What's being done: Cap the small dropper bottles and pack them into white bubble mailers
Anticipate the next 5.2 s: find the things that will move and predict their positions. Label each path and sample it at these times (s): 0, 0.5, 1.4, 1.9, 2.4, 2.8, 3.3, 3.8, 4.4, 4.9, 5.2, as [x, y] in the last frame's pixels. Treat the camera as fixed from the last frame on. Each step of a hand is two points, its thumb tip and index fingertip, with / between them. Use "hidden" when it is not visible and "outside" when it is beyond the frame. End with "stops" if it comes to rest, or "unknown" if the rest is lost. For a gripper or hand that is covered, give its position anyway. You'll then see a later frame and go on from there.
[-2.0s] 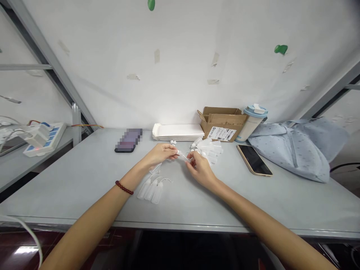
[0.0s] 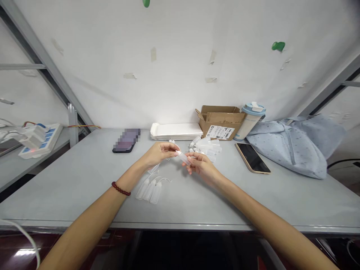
small translucent dropper bottle: [184, 157] [185, 158] [186, 158] [185, 155] [187, 155] [187, 154] [189, 156] [189, 156] [191, 155] [199, 156] [197, 155]
left hand: [180, 154]/[180, 151] [181, 153]/[181, 157] [183, 155]/[183, 157] [182, 150]/[177, 163] [186, 156]/[181, 159] [184, 148]/[181, 163] [186, 159]/[182, 163] [186, 155]/[182, 164] [184, 158]/[184, 158] [169, 150]/[175, 149] [169, 152]/[173, 152]
right hand: [187, 158]/[185, 159] [188, 156]/[187, 156] [189, 153]/[189, 157] [189, 156]/[188, 153] [191, 153]/[190, 157] [192, 152]/[191, 153] [192, 150]/[197, 160] [193, 149]/[194, 158] [193, 148]/[198, 157] [201, 149]/[204, 148] [194, 154]/[194, 152]

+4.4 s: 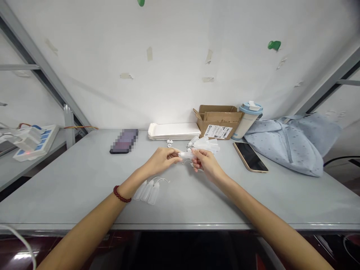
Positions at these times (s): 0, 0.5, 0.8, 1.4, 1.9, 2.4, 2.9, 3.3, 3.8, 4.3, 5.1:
small translucent dropper bottle: [188, 155] [197, 156] [195, 154] [195, 156] [195, 156] hidden hidden hidden hidden hidden hidden
small translucent dropper bottle: [154, 194] [154, 194] [154, 194] [155, 193] [167, 177] [179, 157] [178, 159] [181, 160] [184, 159] [186, 159] [187, 158]
small white bottle cap: [169, 146] [169, 146] [168, 147] [168, 145] [169, 144] [170, 143] [175, 152] [176, 154] [179, 157] stops
left hand: [182, 158]/[182, 158] [167, 151]/[173, 149] [167, 152]/[172, 152] [169, 149]/[172, 147] [170, 148]/[171, 145] [174, 148]/[173, 146] [175, 153]/[179, 150] [177, 157]/[179, 154] [182, 157]/[180, 161] [183, 157]/[180, 162] [185, 159]/[183, 158]
right hand: [191, 147]/[196, 157] [199, 149]/[202, 148] [192, 154]/[192, 151] [159, 219]/[152, 200] [166, 192]/[164, 188] [178, 169]/[174, 165] [179, 172]/[176, 171] [185, 164]/[186, 163] [189, 157]/[190, 158] [189, 155]/[191, 158] [188, 153]/[193, 158]

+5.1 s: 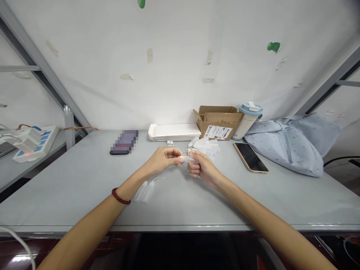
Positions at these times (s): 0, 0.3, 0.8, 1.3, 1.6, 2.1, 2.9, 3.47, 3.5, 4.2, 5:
left hand: [185, 160]/[184, 158] [186, 156]/[182, 164] [185, 155]/[181, 163] [186, 156]/[186, 162] [185, 155]/[181, 167] [187, 157]/[183, 165] [188, 162]/[177, 170] [181, 159]/[179, 163] [179, 157]/[179, 161] [167, 148]/[174, 147] [173, 152]/[177, 153]
right hand: [189, 154]/[193, 159] [190, 153]/[194, 159] [186, 158]/[188, 160] [188, 155]/[190, 159] [187, 156]/[187, 161] [189, 153]/[190, 162] [189, 153]/[197, 164] [190, 151]/[196, 161] [191, 150]/[195, 160] [193, 161]/[190, 159] [182, 168]/[179, 163]

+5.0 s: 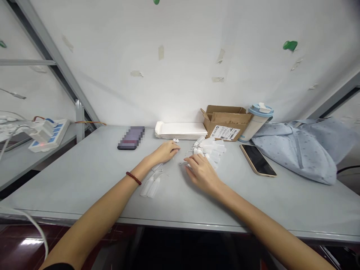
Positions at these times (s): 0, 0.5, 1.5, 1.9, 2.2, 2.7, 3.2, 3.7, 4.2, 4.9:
small translucent dropper bottle: [157, 167] [157, 167] [179, 152] [184, 157] [186, 157] [190, 155] stops
small white bottle cap: [175, 143] [171, 139] [169, 139] [183, 149] [184, 150] [184, 149] [185, 150] [185, 152] stops
left hand: [178, 150]/[182, 151] [172, 143]/[174, 139] [169, 139]/[169, 136] [183, 149]/[184, 145] [184, 149]/[186, 147] [185, 150]/[186, 146] [187, 153]/[187, 150] [187, 151]/[184, 155] [189, 149]/[186, 156] [191, 155]/[187, 157]
right hand: [187, 167]/[184, 161] [178, 169]/[173, 163] [179, 161]/[175, 159] [187, 166]/[182, 167] [188, 163]/[186, 165] [193, 156]/[194, 155] [195, 154]/[195, 153] [188, 156]/[190, 152] [191, 152]/[189, 154] [194, 151]/[193, 158]

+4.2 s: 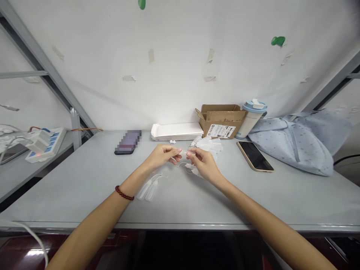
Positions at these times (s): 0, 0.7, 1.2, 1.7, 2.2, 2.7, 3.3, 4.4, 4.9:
small translucent dropper bottle: [186, 153] [187, 155] [187, 153] [189, 155] [188, 153] [189, 154] [187, 153] [191, 160] hidden
small translucent dropper bottle: [151, 191] [151, 191] [151, 191] [151, 191] [151, 191] [151, 191] [151, 191] [155, 191] [176, 161]
small white bottle cap: [181, 152] [182, 155] [182, 153] [182, 153] [182, 152] [184, 154] [182, 154] [185, 158] hidden
right hand: [187, 153]/[185, 155] [190, 151]/[189, 158] [190, 152]/[187, 154] [190, 147]/[199, 159] [191, 151]/[187, 154] [189, 149]/[197, 161] [191, 153]/[190, 151] [156, 208]/[151, 194] [174, 176]/[171, 172]

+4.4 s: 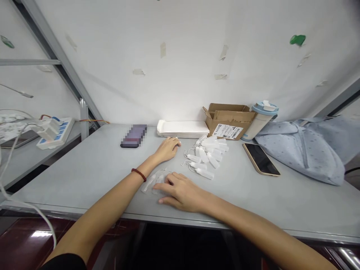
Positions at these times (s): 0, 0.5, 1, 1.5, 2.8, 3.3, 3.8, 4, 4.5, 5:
small translucent dropper bottle: [158, 185] [181, 158] [186, 155] [190, 155] [194, 155] [193, 151] stops
small white bottle cap: [177, 140] [175, 139] [182, 147] [186, 154] [187, 153] [185, 148] [186, 149] stops
left hand: [176, 146]/[181, 147] [177, 145]/[175, 144] [183, 150]/[183, 148] [186, 154]/[186, 153] [190, 150]/[184, 160] [188, 148]/[185, 155] [189, 146]/[183, 158] [190, 149]/[184, 158] stops
right hand: [159, 202]/[154, 188] [177, 173]/[175, 169] [188, 164]/[187, 163] [194, 156]/[195, 155] [194, 151]/[197, 154] [191, 151]/[192, 153] [193, 150]/[191, 152] [194, 150]/[193, 155] [196, 146]/[202, 158] [194, 147]/[200, 160]

